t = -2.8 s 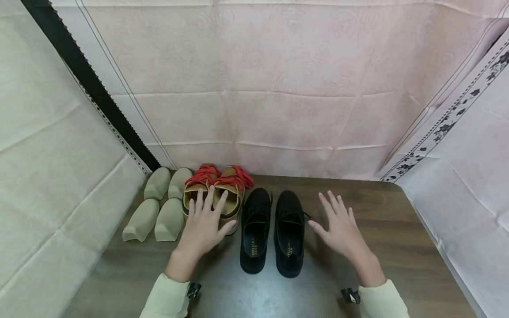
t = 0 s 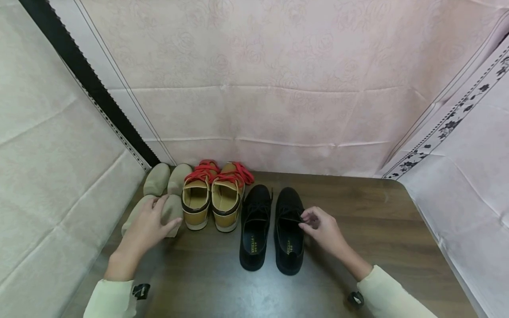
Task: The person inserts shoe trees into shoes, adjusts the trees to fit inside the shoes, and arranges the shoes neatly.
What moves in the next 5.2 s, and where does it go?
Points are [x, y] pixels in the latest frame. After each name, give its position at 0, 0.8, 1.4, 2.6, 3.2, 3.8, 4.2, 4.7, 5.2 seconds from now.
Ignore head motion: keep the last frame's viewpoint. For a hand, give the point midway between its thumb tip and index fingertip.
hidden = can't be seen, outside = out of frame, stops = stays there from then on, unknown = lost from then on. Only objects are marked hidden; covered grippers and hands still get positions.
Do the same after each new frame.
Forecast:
beige shoe tree: [173, 212] [173, 212] [170, 213] [162, 201] [168, 191] [174, 186] [189, 184] [203, 185] [218, 190]
left hand: [172, 207] [164, 221] [164, 221] [150, 208] [154, 198] [159, 192] [173, 190] [188, 190] [203, 193]

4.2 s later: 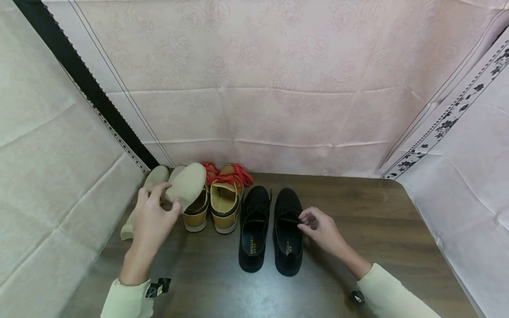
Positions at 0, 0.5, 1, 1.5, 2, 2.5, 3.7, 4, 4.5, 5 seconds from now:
beige shoe tree: [185, 186] [199, 187] [215, 191] [232, 197] [245, 206] [258, 217] [273, 236] [276, 236] [282, 236] [288, 238]
black lace-up shoe: [288, 231] [288, 231] [288, 231] [288, 231] [288, 232] [288, 232] [289, 219] stops
left hand: [171, 192] [186, 192] [201, 195] [219, 199] [231, 204] [243, 213] [266, 228] [270, 228] [279, 228] [286, 229]

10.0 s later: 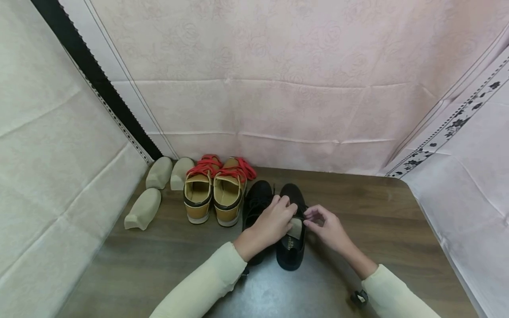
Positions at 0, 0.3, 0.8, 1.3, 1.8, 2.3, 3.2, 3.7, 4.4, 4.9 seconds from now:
left hand: [293, 218] [294, 216] [294, 213] [292, 215] [293, 215] [284, 206] [261, 211] [258, 214] [261, 213] [267, 213]
right hand: [303, 218] [302, 218] [303, 218] [303, 218] [305, 217] [302, 230] [295, 255] [292, 256] [291, 255] [299, 254]

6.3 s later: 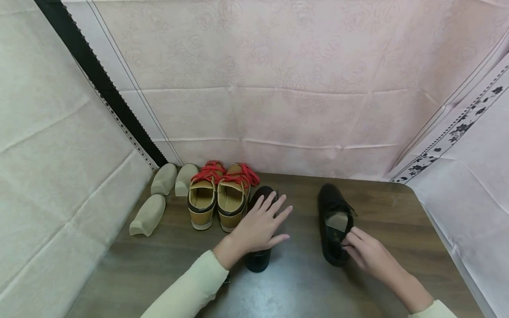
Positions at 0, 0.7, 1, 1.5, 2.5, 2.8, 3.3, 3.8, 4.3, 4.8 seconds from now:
beige shoe tree: [337, 222] [359, 216] [365, 214] [375, 211] [391, 208] [395, 209] stops
black lace-up shoe: [335, 224] [357, 219] [363, 217] [373, 214] [386, 212] [389, 213] stops
left hand: [289, 221] [302, 229] [306, 230] unknown
right hand: [341, 246] [362, 239] [368, 237] [380, 234] [402, 232] [408, 232] [406, 231] [395, 229] [379, 226] [362, 222]

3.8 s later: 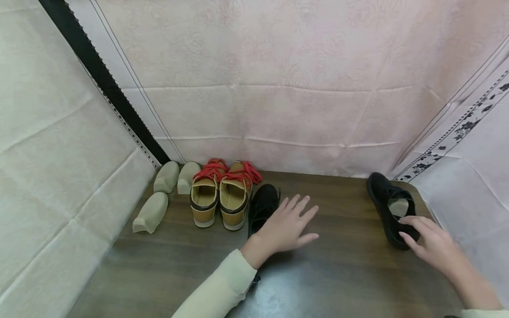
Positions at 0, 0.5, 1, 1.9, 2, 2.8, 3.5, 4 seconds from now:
left hand: [316, 221] [301, 217] [282, 213] [256, 208] [253, 208] [230, 206] [211, 201] [190, 199]
right hand: [398, 228] [382, 225] [365, 221] [315, 218] [310, 218] [282, 217] [273, 217] [272, 217]

